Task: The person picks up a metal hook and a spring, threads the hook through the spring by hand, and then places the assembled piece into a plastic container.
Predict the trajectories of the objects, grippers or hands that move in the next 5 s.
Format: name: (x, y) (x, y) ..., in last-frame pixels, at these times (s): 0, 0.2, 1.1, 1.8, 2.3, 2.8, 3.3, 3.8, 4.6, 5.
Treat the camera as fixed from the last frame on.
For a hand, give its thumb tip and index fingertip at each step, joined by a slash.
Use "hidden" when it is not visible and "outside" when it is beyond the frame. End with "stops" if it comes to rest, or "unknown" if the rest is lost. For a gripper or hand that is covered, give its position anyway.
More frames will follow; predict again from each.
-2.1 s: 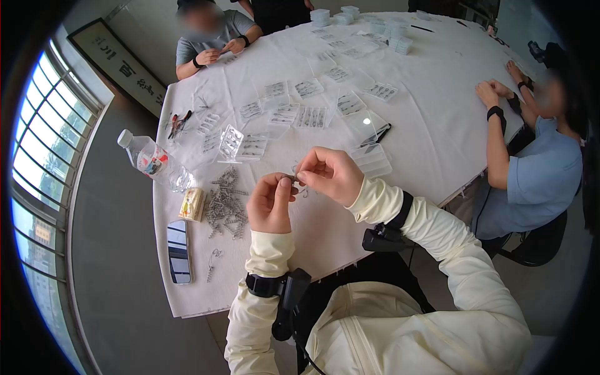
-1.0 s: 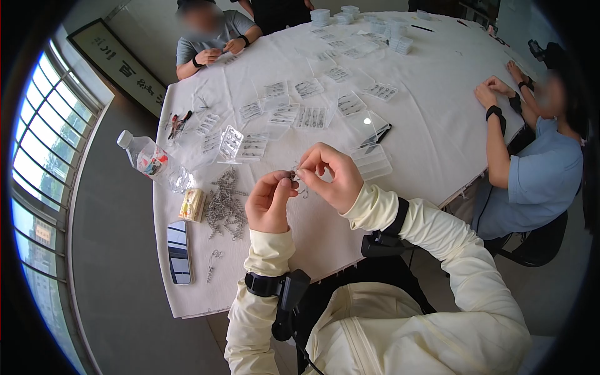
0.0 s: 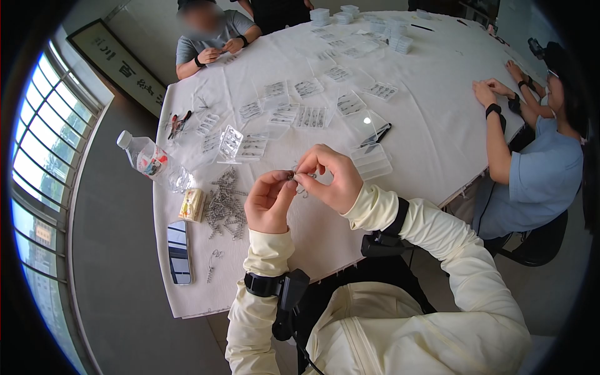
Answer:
small metal spring with hook: (291, 175) (290, 176) (291, 175) (302, 192) (304, 193) (301, 187) stops
left hand: (289, 184)/(286, 173) (289, 185)/(285, 174) (286, 182)/(285, 174) (291, 193)/(301, 191) (293, 195)/(303, 196) (293, 192)/(297, 185) (294, 191)/(299, 187) (295, 188)/(294, 182) (293, 191)/(291, 184) (296, 193)/(292, 188)
right hand: (300, 178)/(306, 173) (299, 179)/(302, 174) (298, 173)/(297, 172) (305, 178)/(297, 178) (310, 189)/(305, 185) stops

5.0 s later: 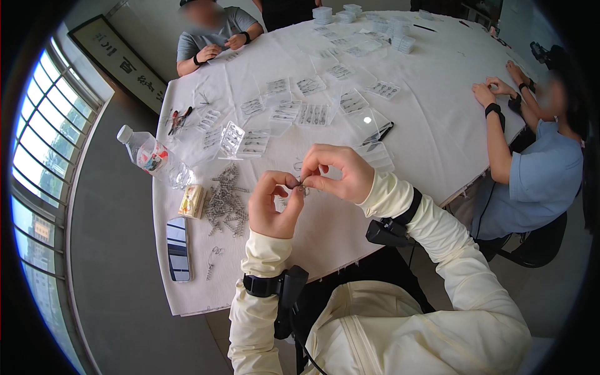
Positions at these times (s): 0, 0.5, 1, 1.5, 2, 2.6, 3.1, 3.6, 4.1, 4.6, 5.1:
small metal spring with hook: (301, 184) (302, 188) (302, 184) (302, 181) (303, 174) (302, 173) (303, 171) (296, 176) stops
left hand: (298, 189)/(294, 184) (293, 191)/(294, 185) (293, 190)/(292, 185) (294, 186)/(293, 183) (295, 187)/(287, 174) (302, 180)/(303, 172) (299, 181)/(300, 171) (289, 181)/(288, 179) stops
right hand: (310, 182)/(309, 177) (312, 181)/(307, 179) (313, 178)/(310, 173) (313, 176)/(319, 173) (307, 172)/(315, 168) (308, 161)/(307, 160) (309, 161)/(305, 158) (313, 166)/(308, 166) (312, 176)/(309, 170) stops

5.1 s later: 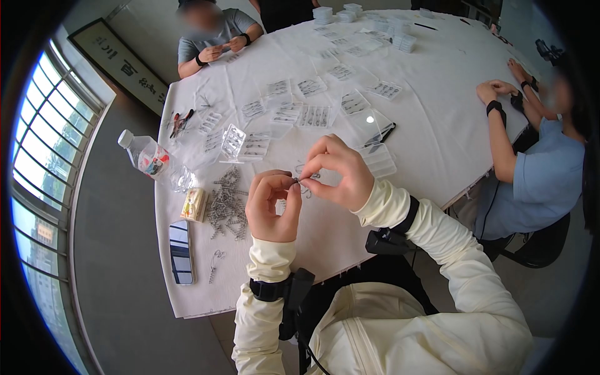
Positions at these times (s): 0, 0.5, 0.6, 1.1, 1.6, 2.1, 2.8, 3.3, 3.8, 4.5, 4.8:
right hand: (311, 182)/(309, 175) (311, 185)/(308, 182) (311, 185)/(307, 182) (313, 184)/(309, 180) (311, 187)/(308, 182) (309, 185)/(310, 181) (310, 182)/(311, 179) (308, 179)/(308, 175) (306, 185)/(307, 179) (313, 169)/(314, 165) (316, 168)/(315, 166)

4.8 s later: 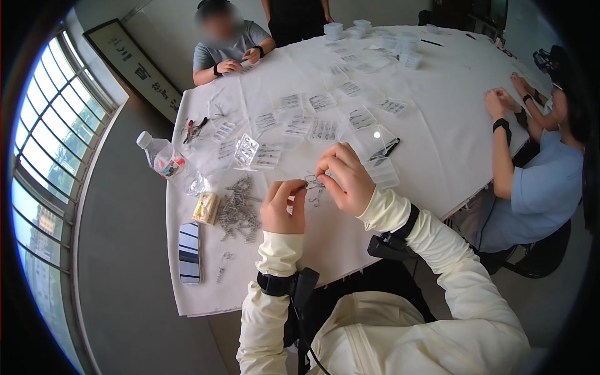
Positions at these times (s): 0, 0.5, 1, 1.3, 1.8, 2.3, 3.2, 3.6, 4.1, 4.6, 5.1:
small metal spring with hook: (306, 187) (305, 183) (308, 184) (303, 185) (293, 183) (294, 186) (285, 183) (288, 184) (296, 185) (305, 186) (307, 187)
metal hook: hidden hidden hidden hidden hidden hidden (325, 214) (319, 203) (311, 187) stops
left hand: (302, 190)/(304, 183) (302, 192)/(300, 182) (305, 191)/(302, 185) (301, 189)/(297, 185) (290, 187)/(286, 181) (292, 188)/(286, 182) (287, 186)/(280, 185) (287, 186)/(280, 183) (300, 189)/(291, 183) (308, 191)/(299, 187) (309, 191)/(303, 188)
right hand: (324, 178)/(324, 175) (319, 181)/(319, 175) (316, 186)/(318, 180) (315, 190)/(311, 185) (321, 191)/(316, 191) (324, 171)/(323, 167) (320, 180)/(321, 177) (334, 222)/(329, 223) (319, 185)/(320, 174) (316, 182)/(322, 169) (316, 185)/(312, 170)

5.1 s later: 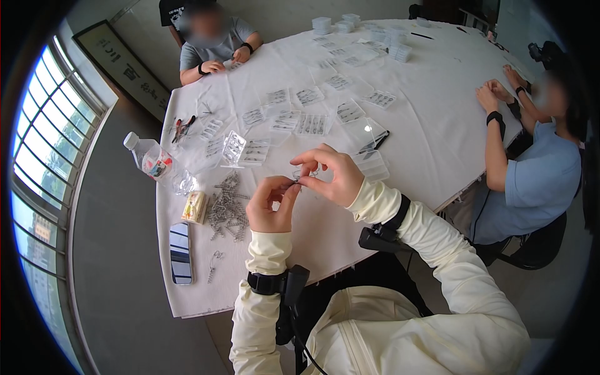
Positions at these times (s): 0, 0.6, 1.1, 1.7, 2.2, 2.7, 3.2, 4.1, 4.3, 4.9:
right hand: (303, 180)/(298, 165) (303, 183)/(300, 182) (302, 181)/(297, 179) (303, 177)/(299, 176) (305, 185)/(305, 180) stops

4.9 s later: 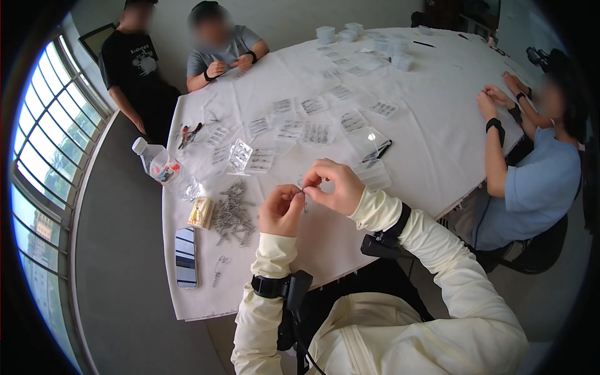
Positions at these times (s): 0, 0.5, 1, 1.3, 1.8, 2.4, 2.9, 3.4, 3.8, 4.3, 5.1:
small metal spring with hook: (302, 190) (302, 191) (301, 192) (302, 191) (302, 192) (303, 192) (301, 194) (295, 201) (296, 202) (298, 199) (293, 194)
left hand: (300, 196)/(299, 193) (299, 195)/(300, 192) (298, 194)/(299, 192) (301, 195)/(301, 194) (298, 195)/(298, 194) (301, 196)/(301, 193) (297, 195)/(298, 196) (285, 193)/(289, 190) stops
right hand: (310, 191)/(310, 186) (308, 190)/(310, 186) (308, 193)/(309, 187) (309, 191)/(311, 187) (309, 192)/(311, 186) (307, 191)/(308, 189) (306, 195)/(308, 191) (305, 198)/(300, 195) (304, 200)/(301, 208) (305, 198)/(301, 202) (309, 191)/(305, 191)

